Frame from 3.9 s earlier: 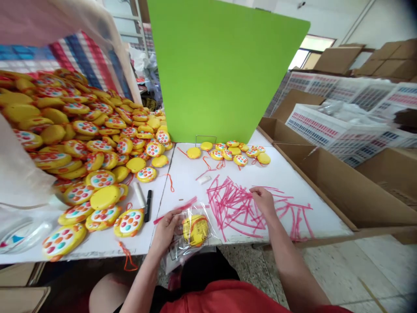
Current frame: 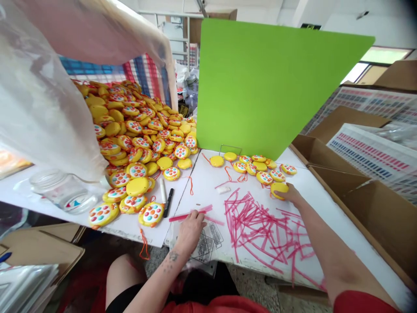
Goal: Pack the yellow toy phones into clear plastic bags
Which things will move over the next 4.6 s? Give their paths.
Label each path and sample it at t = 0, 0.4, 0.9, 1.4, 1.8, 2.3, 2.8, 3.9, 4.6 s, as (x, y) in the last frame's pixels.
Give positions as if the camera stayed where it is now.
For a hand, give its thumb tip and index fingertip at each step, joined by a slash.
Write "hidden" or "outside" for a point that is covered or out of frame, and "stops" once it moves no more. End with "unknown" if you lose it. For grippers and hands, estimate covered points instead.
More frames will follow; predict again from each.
yellow toy phone: (279, 189) (266, 182) (227, 207) (217, 206) (204, 222) (205, 224) (202, 240) (207, 238) (206, 235)
left hand: (203, 223)/(202, 222) (203, 223)/(204, 222) (206, 224)/(206, 223) (207, 222)/(208, 220) (205, 221)/(205, 221) (204, 221)/(204, 221) (194, 213)/(188, 203) (200, 216)/(202, 213) (199, 217)/(197, 217)
right hand: (275, 189)/(284, 183) (264, 183)/(273, 176) (230, 210)/(233, 198) (221, 212)/(226, 201) (208, 213)/(205, 211) (217, 216)/(212, 206) (216, 208)/(214, 199) (227, 201)/(223, 196) (302, 204)/(304, 194)

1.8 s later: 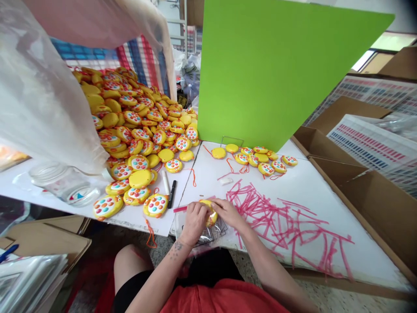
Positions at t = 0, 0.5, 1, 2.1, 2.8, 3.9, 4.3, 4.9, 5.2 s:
yellow toy phone: (208, 212) (208, 214) (207, 229) (212, 227) (211, 225) (207, 226) (208, 230) (213, 221) (226, 212)
clear plastic bag: (206, 228) (207, 230) (206, 229) (209, 228) (207, 227) (202, 229) (206, 228) (205, 228) (224, 211)
left hand: (209, 212)/(209, 212) (208, 211)/(208, 212) (198, 203)/(191, 194) (204, 207)/(206, 203) (204, 208)/(201, 208) (200, 209)/(198, 212) (196, 213)/(199, 210) (193, 209)/(194, 215) (201, 209)/(199, 218)
right hand: (212, 204)/(208, 201) (220, 207)/(215, 197) (220, 199)/(217, 190) (230, 192)/(227, 187) (302, 194)/(304, 184) (261, 208)/(258, 206) (215, 208)/(213, 207) (224, 203)/(220, 205) (238, 196)/(238, 193)

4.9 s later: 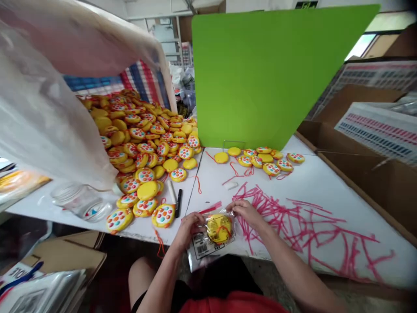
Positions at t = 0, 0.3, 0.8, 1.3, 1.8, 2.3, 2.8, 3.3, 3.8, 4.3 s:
yellow toy phone: (220, 228) (232, 217) (354, 159) hidden hidden hidden hidden hidden hidden hidden
clear plastic bag: (213, 236) (230, 216) (357, 159) hidden hidden hidden hidden hidden hidden hidden
yellow toy phone: (256, 162) (256, 162) (256, 162) (252, 161) (227, 171) (210, 192) (209, 201) (212, 221) (213, 235) (218, 232)
clear plastic bag: hidden (214, 230) (214, 230) (214, 230) (214, 230) (213, 234) (213, 236) (214, 240) (212, 236) (213, 235)
left hand: (199, 217)/(201, 223) (207, 216)/(206, 226) (216, 217)/(215, 220) (207, 217)/(206, 217) (207, 216)/(204, 215) (210, 219)/(211, 218) (212, 221)/(212, 221) (209, 215)/(209, 215) (208, 211)/(207, 210) (207, 213)/(207, 214)
right hand: (230, 208)/(226, 210) (243, 200)/(243, 196) (275, 168)/(280, 156) (252, 166)/(254, 158) (228, 177)/(229, 167) (213, 198)/(209, 187) (209, 197)/(206, 190) (212, 199)/(210, 198) (222, 204)/(217, 196) (220, 204)/(215, 196)

